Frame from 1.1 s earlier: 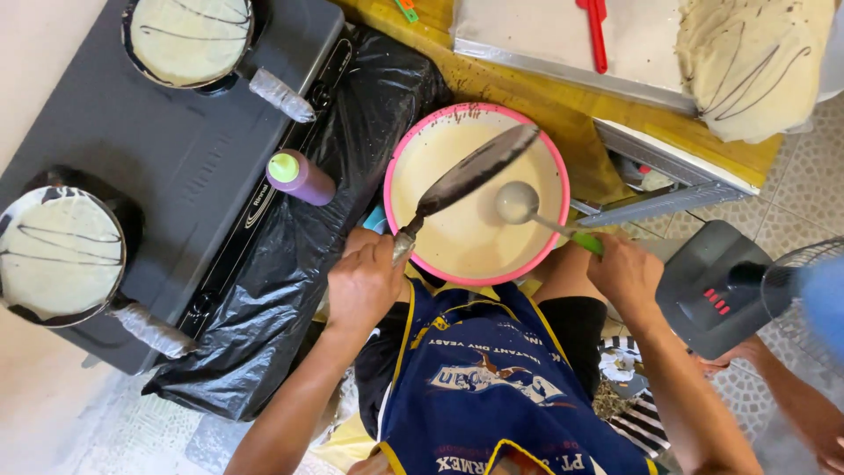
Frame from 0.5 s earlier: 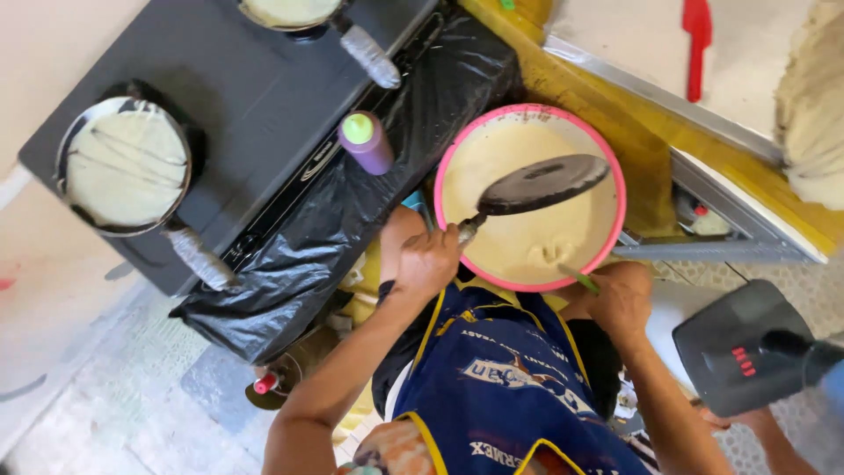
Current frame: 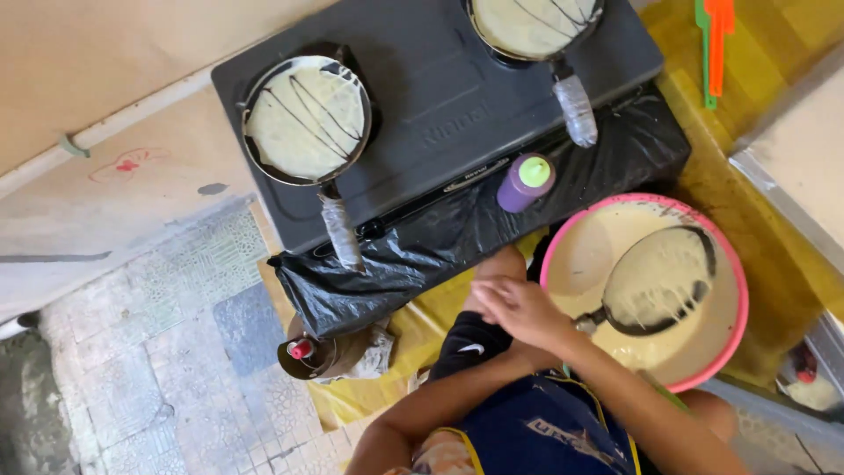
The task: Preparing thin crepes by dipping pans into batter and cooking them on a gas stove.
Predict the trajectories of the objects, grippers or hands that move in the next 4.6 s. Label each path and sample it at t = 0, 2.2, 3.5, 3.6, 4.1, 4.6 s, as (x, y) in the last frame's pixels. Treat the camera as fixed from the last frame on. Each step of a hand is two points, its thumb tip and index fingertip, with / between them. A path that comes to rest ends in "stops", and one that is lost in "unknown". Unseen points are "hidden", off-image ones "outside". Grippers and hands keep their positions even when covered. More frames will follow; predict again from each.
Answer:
black frying pan with wrapped handle: (658, 280) (289, 115) stops
black frying pan with wrapped handle: (307, 120) outside (590, 266) (637, 302) (671, 309) (452, 180)
purple squeeze bottle with green cap: (525, 183) (525, 183) (674, 362) (708, 349) (762, 441) (582, 203)
left hand: (561, 309)/(551, 305) (528, 242)/(506, 228) (531, 347)/(508, 358) (565, 365)/(542, 369) (597, 370)/(572, 371) (444, 319)/(433, 345)
right hand: (470, 292)/(471, 289) outside (621, 370)/(651, 326) (666, 351)/(705, 314) (700, 420)/(735, 402) (562, 206)/(606, 173)

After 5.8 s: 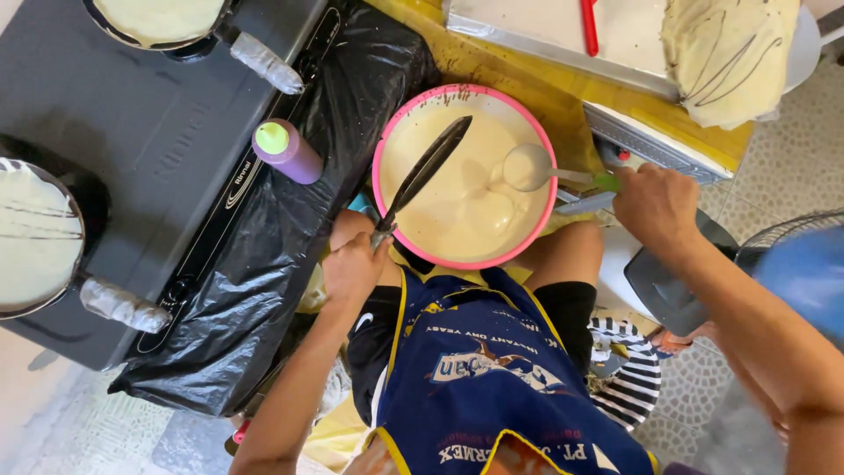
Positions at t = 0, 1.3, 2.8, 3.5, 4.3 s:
black frying pan with wrapped handle: (430, 164) (415, 102) (516, 152) (467, 159) (462, 169)
metal ladle with green handle: (564, 174) (514, 145) (528, 153) (565, 144) (516, 241)
left hand: (390, 242)/(365, 249) (438, 220)/(440, 234) (479, 265)/(470, 275) (432, 254)/(423, 267) (400, 233)/(382, 229)
right hand: (628, 192)/(632, 189) (610, 196)/(587, 174) (604, 205)/(598, 177) (609, 202)/(624, 177) (532, 259)/(527, 245)

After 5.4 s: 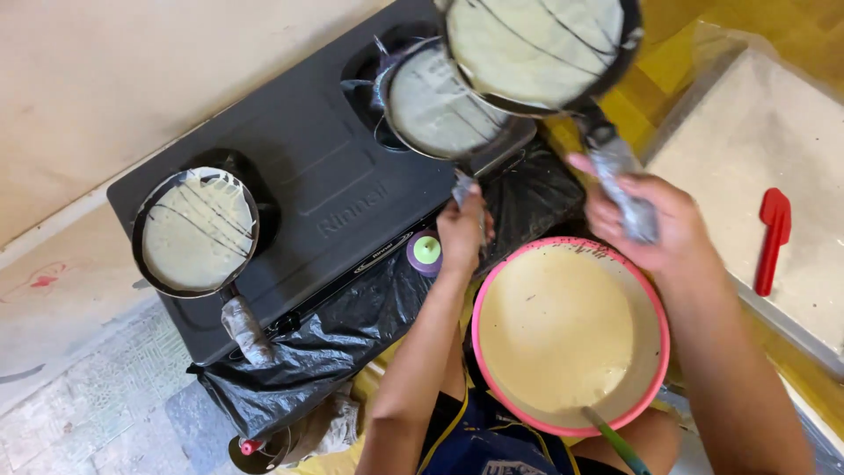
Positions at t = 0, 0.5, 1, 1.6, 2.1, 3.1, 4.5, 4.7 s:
black frying pan with wrapped handle: (446, 100) (408, 89) (406, 97) stops
black frying pan with wrapped handle: (538, 40) outside outside outside (349, 246) (595, 384) (524, 303) (552, 315)
metal ladle with green handle: (609, 435) (609, 435) (609, 435) (609, 435) (609, 435) (609, 435) (602, 426) (626, 402)
purple squeeze bottle with green cap: (426, 255) (426, 255) (426, 255) (426, 255) (492, 312) (674, 469) (442, 253) (442, 253)
left hand: (474, 186)/(482, 205) (422, 163)/(452, 171) (492, 333)/(521, 354) (638, 351)/(622, 315) (387, 407)/(385, 398) (534, 446)/(512, 450) (465, 404)/(442, 403) (490, 388)/(464, 388)
right hand: (623, 184)/(571, 160) outside/(800, 353) outside outside/(836, 272) (446, 293)/(485, 244) (639, 465)/(662, 419) (624, 432)/(629, 431) (650, 423)/(648, 420)

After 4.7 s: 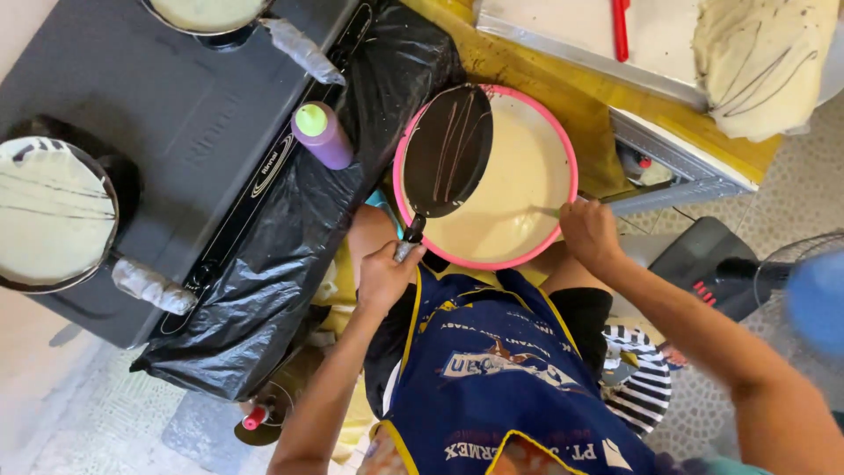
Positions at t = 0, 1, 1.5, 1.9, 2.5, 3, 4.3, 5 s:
black frying pan with wrapped handle: (447, 150) (462, 128) (441, 130) (487, 112) (526, 161) (537, 142) (477, 152) (451, 132)
metal ladle with green handle: (549, 211) (544, 145) (534, 116) (541, 162) (597, 149) (585, 131) (605, 168) (582, 181)
left hand: (426, 247)/(405, 261) (433, 193)/(426, 221) (445, 231)/(452, 248) (469, 201)/(472, 227) (480, 246)/(469, 261) (509, 260)/(500, 269) (441, 246)/(413, 257) (420, 234)/(392, 242)
right hand: (575, 221)/(573, 220) (620, 196)/(613, 165) (607, 171)/(603, 145) (628, 217)/(613, 189) (643, 217)/(653, 188) (667, 207)/(657, 166) (648, 229)/(650, 211) (608, 244)/(621, 221)

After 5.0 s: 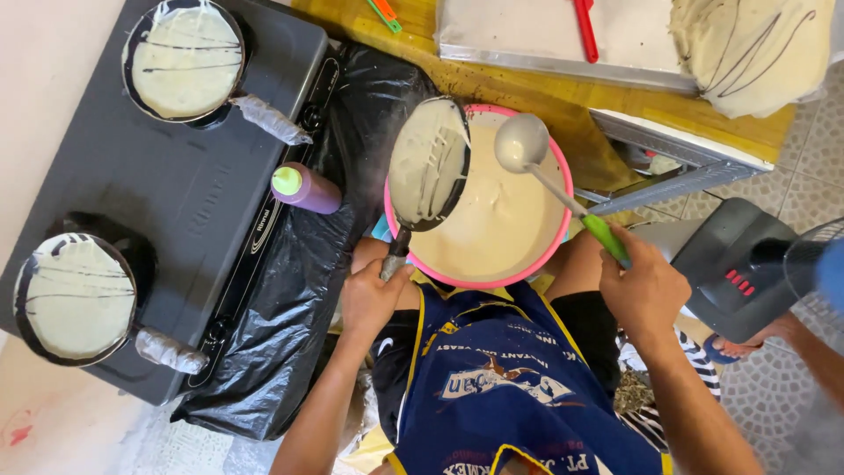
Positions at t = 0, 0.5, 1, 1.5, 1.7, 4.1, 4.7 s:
black frying pan with wrapped handle: (75, 298) (75, 298) (75, 298) (75, 298) (75, 298) outside outside
black frying pan with wrapped handle: (429, 164) (448, 161) (493, 196) (464, 177) (438, 187) hidden hidden
metal ladle with green handle: (562, 195) (557, 184) (546, 249) (540, 261) (565, 269) stops
left hand: (412, 267)/(388, 277) (426, 264)/(417, 282) (409, 274)/(396, 266) (439, 271)/(422, 275) (424, 275)/(422, 294) unknown
right hand: (603, 254)/(615, 228) (600, 248)/(615, 224) (585, 277)/(575, 265) (563, 272)/(536, 254) (401, 292)/(394, 274) outside outside/(568, 57)

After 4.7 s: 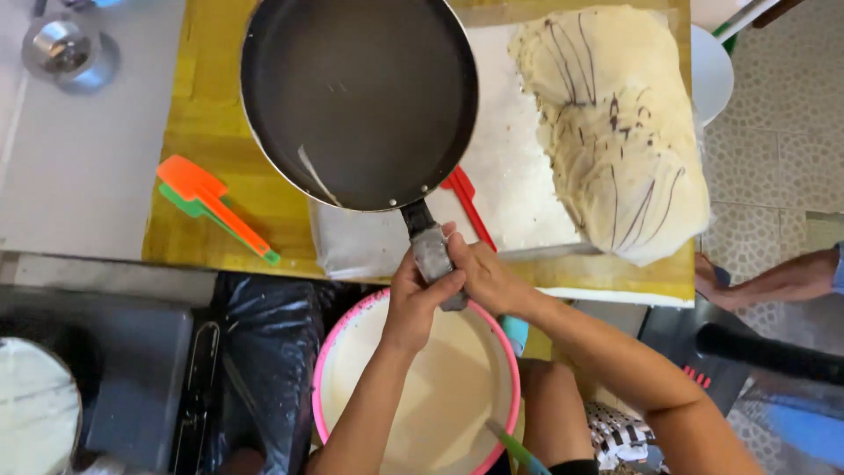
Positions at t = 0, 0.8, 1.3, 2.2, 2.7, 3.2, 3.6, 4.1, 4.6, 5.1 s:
black frying pan with wrapped handle: (360, 95) (350, 152) (605, 336) (419, 428) (392, 431) (439, 437) (359, 439) outside (368, 401) (373, 398)
metal ladle with green handle: (512, 446) (512, 446) (512, 446) (512, 446) (512, 446) (512, 446) (512, 446) (512, 446) (492, 413) (526, 437)
purple squeeze bottle with green cap: (240, 463) (240, 463) (240, 463) outside outside outside (465, 462) outside outside outside
left hand: (460, 269)/(441, 229) (404, 280)/(391, 272) outside/(525, 456) outside outside outside outside outside outside outside
right hand: (449, 229)/(452, 282) (539, 82)/(544, 65) outside outside outside outside/(492, 453) outside/(456, 428) outside/(255, 453) (525, 403)/(522, 402) (606, 443)/(592, 407)

